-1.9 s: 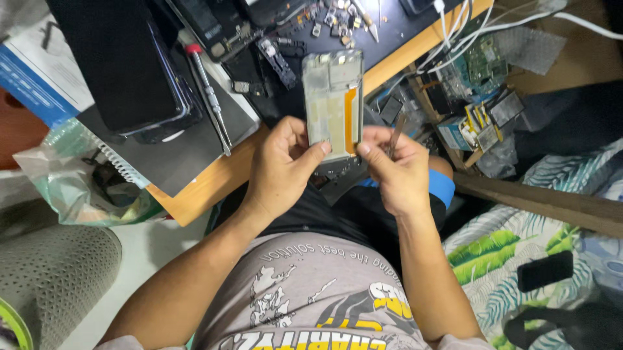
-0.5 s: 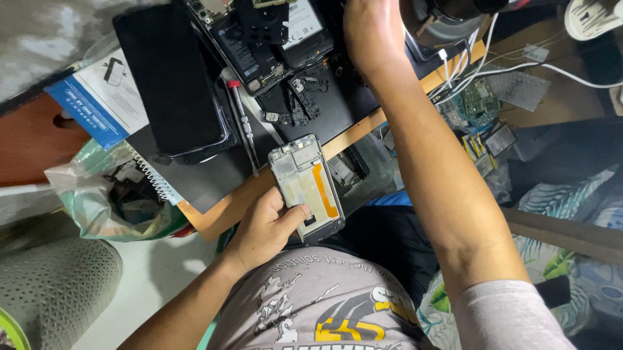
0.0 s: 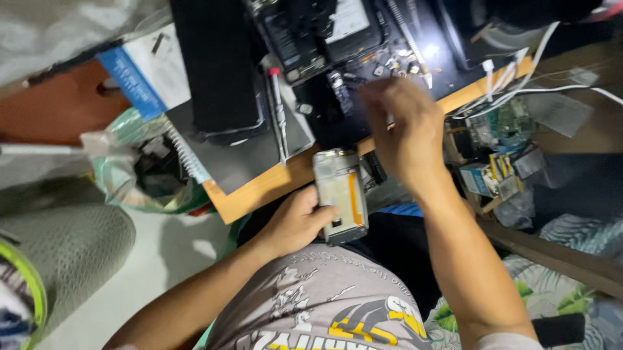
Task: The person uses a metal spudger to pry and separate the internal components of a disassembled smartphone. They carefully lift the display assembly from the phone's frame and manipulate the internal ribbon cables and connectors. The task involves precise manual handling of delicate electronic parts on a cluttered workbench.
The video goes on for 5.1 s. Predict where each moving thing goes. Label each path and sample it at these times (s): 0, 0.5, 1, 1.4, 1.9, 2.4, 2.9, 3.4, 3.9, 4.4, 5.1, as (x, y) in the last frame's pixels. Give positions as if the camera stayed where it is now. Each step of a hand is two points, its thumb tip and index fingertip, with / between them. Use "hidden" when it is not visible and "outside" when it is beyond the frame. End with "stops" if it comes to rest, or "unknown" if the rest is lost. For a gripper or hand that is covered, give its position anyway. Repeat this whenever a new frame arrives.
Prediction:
phone frame with orange ribbon cable: (341, 196) (356, 175) (355, 189) (352, 172) (338, 144) (330, 143) (329, 146) (320, 121) (327, 116) (327, 112) (308, 115)
silver screwdriver with red cap: (279, 114) (269, 80) (359, 111) (462, 187) (425, 215) (416, 207) (411, 202) (402, 170) (411, 153) (408, 149) (408, 156)
left hand: (336, 210)/(343, 200) (347, 198)/(347, 192) (349, 195)/(357, 191) (346, 188)/(357, 179) (337, 168)/(344, 157) (330, 165)/(336, 153) (331, 168)/(338, 159) (325, 148)/(330, 138) (330, 141)/(334, 131) (348, 154)/(340, 144) (342, 155)/(340, 150)
right hand: (369, 98)/(363, 88) (276, 104)/(281, 96) (359, 132)/(360, 109) (459, 189)/(485, 180) (412, 216)/(453, 214) (406, 210)/(440, 211) (403, 200)/(431, 204) (412, 177)/(409, 176) (403, 153)/(417, 138) (403, 151)/(410, 141) (401, 158)/(413, 146)

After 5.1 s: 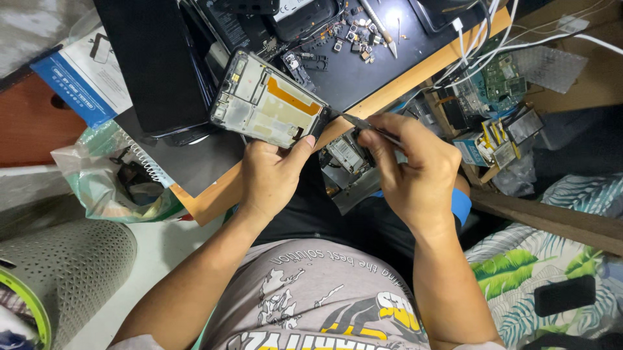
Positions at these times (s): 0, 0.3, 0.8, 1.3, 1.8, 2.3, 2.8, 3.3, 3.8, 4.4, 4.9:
phone frame with orange ribbon cable: (270, 101) (269, 99) (263, 101) (272, 110) (279, 122) (271, 109) (264, 106) (264, 102) (249, 114) (236, 151) (243, 153)
silver screwdriver with red cap: (374, 130) (371, 130) (388, 134) (387, 144) (385, 143) (378, 132) (375, 132) (373, 144) (375, 130) (344, 113) (333, 95)
left hand: (311, 139)/(310, 134) (309, 138)/(308, 135) (308, 139)/(313, 132) (314, 147)/(320, 140) (316, 151)/(319, 144) (310, 143)/(311, 138) (308, 141)/(308, 136) (309, 138)/(312, 135) (296, 144)/(299, 142) (281, 174)/(284, 166) (285, 174)/(285, 165)
right hand: (365, 134)/(375, 120) (365, 132)/(369, 118) (382, 132)/(390, 128) (385, 145)/(396, 145) (382, 141)/(392, 138) (375, 135)/(386, 123) (368, 135)/(374, 120) (369, 145)/(374, 140) (376, 132)/(379, 126) (340, 117)/(340, 91) (323, 83)/(318, 76)

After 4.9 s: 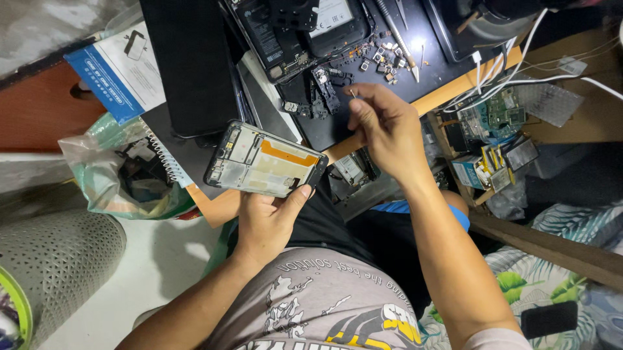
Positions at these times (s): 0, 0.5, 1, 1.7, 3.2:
phone frame with orange ribbon cable: (266, 162) (269, 163) (267, 157) (281, 138) (312, 146)
silver screwdriver with red cap: (360, 115) (356, 105) (382, 135) (383, 221) (400, 196)
left hand: (305, 188)/(305, 178) (306, 190)/(306, 183) (307, 187)/(306, 181) (319, 172)/(327, 168) (346, 185)/(346, 180)
right hand: (353, 102)/(347, 95) (341, 86)/(343, 80) (412, 89)/(387, 82) (378, 226)/(381, 204) (407, 211)/(403, 201)

